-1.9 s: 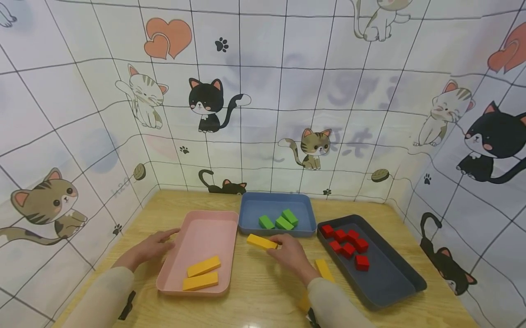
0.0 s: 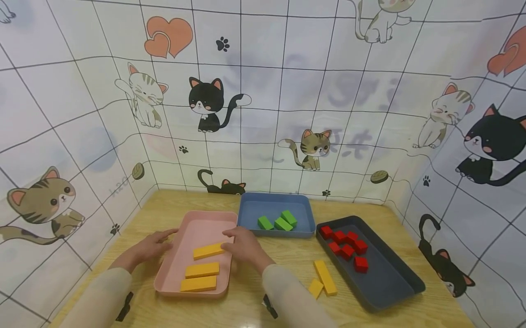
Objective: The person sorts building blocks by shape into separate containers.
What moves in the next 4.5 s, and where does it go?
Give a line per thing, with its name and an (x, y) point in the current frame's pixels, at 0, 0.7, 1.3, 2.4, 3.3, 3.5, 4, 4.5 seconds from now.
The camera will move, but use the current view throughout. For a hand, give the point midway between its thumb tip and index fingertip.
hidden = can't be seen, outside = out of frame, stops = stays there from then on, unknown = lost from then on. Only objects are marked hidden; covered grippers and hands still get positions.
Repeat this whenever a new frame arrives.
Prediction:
yellow rectangular block: (315, 290) (315, 290) (315, 290) (315, 290) (307, 293) (302, 289) (301, 288) (294, 285)
right hand: (225, 240) (241, 239) (268, 238) (312, 273) (313, 290) (309, 289) (316, 286) (308, 287)

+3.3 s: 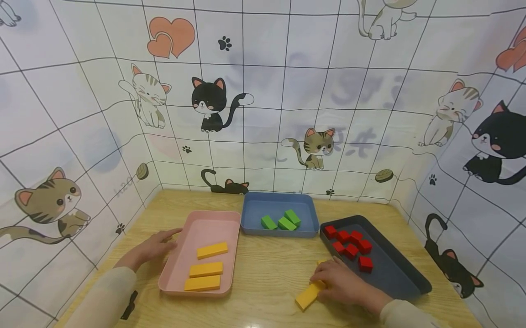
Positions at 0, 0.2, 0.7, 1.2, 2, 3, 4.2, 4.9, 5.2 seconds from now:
yellow rectangular block: (310, 294) (305, 290) (304, 289) (296, 286) (289, 288) (271, 260) (239, 230) (224, 232) (218, 234)
right hand: (317, 291) (313, 289) (320, 287) (312, 287) (303, 290) (284, 260) (251, 232) (234, 233) (231, 230)

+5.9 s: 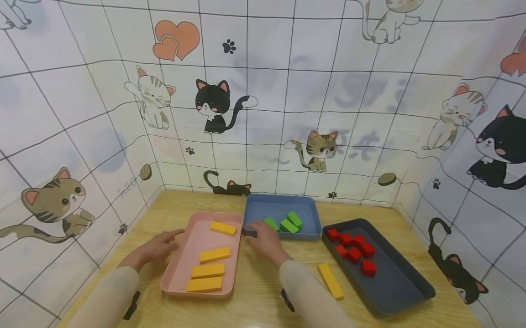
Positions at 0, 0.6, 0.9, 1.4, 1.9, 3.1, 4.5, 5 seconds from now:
yellow rectangular block: (330, 282) (330, 282) (330, 282) hidden hidden (329, 279) (291, 257) (272, 246)
right hand: (249, 232) (269, 234) (284, 236) (307, 243) (322, 258) (337, 290) (301, 264) (280, 251)

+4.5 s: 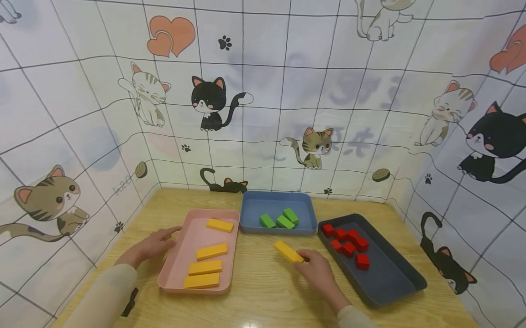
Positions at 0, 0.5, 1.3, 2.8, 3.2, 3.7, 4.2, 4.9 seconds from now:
yellow rectangular block: (288, 252) (269, 242) (247, 232) (208, 238) stops
left hand: (182, 235) (182, 236) (182, 236) (183, 234) (194, 224) (223, 208) (242, 215) (257, 224)
right hand: (298, 259) (277, 247) (255, 236) (243, 224) (268, 220) (310, 217) (324, 224) unknown

